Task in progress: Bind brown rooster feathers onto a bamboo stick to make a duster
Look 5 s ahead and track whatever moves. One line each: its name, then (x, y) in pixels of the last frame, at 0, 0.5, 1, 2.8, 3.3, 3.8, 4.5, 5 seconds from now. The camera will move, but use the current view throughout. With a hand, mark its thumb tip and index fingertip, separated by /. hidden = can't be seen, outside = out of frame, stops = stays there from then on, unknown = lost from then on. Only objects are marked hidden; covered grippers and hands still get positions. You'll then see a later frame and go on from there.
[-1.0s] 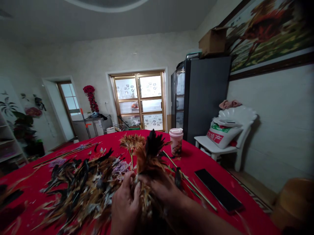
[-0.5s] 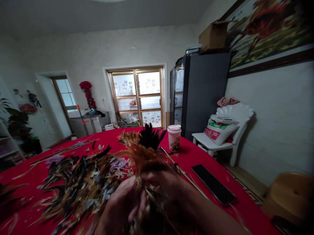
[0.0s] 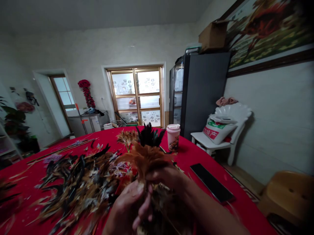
brown and black feather duster on bamboo stick: (145, 160) (145, 160) (131, 156) (119, 153) (118, 152) (119, 152) (119, 152) (123, 153)
thin binding string: hidden hidden (159, 202) (147, 206) (146, 203) stops
left hand: (143, 185)/(152, 194) (144, 182)/(153, 184) (135, 176)/(138, 190) (121, 174)/(121, 173) (123, 173)/(121, 178) (124, 170)/(121, 184) (125, 171)/(123, 183) (127, 172)/(127, 182)

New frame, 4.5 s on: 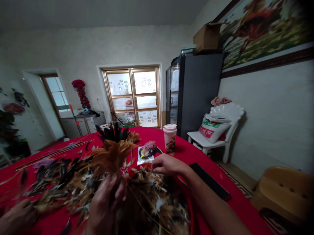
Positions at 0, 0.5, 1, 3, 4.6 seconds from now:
brown and black feather duster on bamboo stick: (114, 155) (117, 156) (130, 160) (129, 160) (143, 156)
left hand: (119, 175)/(118, 187) (122, 176)/(122, 186) (133, 179)/(135, 189) (128, 181)/(131, 180) (130, 177)/(137, 181)
right hand: (156, 172)/(154, 174) (151, 167)/(153, 164) (150, 172)/(151, 175) (141, 183)/(134, 188) (138, 172)/(137, 179)

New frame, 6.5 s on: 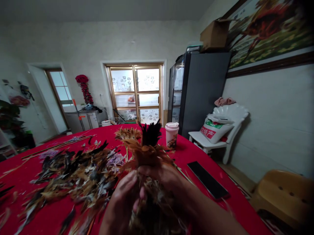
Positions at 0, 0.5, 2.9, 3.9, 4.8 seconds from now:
brown and black feather duster on bamboo stick: (146, 157) (145, 159) (95, 147) (106, 141) (107, 147)
thin binding string: hidden hidden (117, 208) (122, 214) (125, 211)
left hand: (137, 175)/(142, 176) (141, 179)/(148, 187) (102, 171)/(103, 171) (113, 163)/(113, 171) (112, 169)/(114, 175)
right hand: (142, 169)/(139, 178) (141, 173)/(139, 175) (189, 223)/(182, 228) (149, 181)/(139, 179) (150, 187)/(136, 184)

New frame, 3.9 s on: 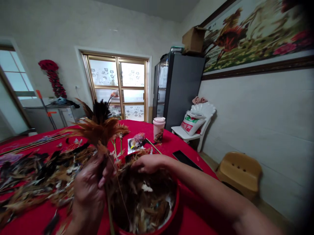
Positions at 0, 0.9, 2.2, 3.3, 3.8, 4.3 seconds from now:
brown and black feather duster on bamboo stick: (100, 134) (101, 140) (102, 137) (100, 137) (100, 138) (104, 138)
thin binding string: (123, 199) (126, 196) (126, 193) (124, 195) (123, 195) (123, 189)
right hand: (141, 171)/(131, 171) (142, 177)/(128, 176) (146, 179)/(139, 180) (155, 196)/(151, 200) (139, 177)/(140, 176) (140, 151)/(142, 153)

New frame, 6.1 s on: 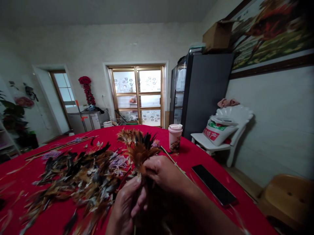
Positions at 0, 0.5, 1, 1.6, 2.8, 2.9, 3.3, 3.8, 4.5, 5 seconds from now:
brown and black feather duster on bamboo stick: (140, 157) (132, 153) (131, 151) (144, 160) (143, 157) (143, 157) (142, 158) (144, 160) (134, 155) (133, 154)
thin binding string: hidden hidden hidden (154, 217) hidden hidden (159, 210) (158, 214) (167, 220) (165, 225)
left hand: (141, 176)/(143, 195) (134, 171)/(137, 183) (131, 169)/(136, 162) (132, 178)/(133, 179) (135, 171)/(142, 186) (138, 173)/(148, 191) (138, 178)/(144, 183) (140, 182)/(141, 181) (134, 175)/(139, 180) (133, 172)/(134, 182)
right hand: (146, 173)/(150, 178) (137, 180)/(133, 176) (139, 176)/(136, 182) (139, 177)/(134, 188) (141, 171)/(145, 181) unknown

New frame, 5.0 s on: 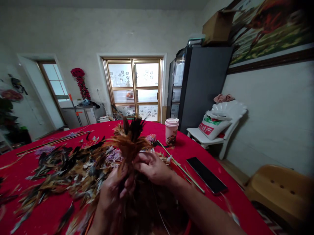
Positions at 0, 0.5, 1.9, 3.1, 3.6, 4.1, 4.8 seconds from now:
brown and black feather duster on bamboo stick: (129, 148) (136, 148) hidden (114, 140) (110, 139) (139, 152) (140, 151)
thin binding string: (159, 212) (160, 214) (143, 168) (145, 193) hidden hidden hidden
curved dark brown feather: hidden hidden hidden (134, 149) (165, 142) (159, 163) (151, 165)
left hand: (129, 165)/(130, 174) (131, 166)/(133, 163) unknown
right hand: (136, 166)/(135, 169) (135, 159)/(134, 165) (154, 173)/(154, 179) (146, 159)/(147, 162) (160, 150)/(161, 153) (151, 163)/(150, 168) (145, 163)/(143, 167)

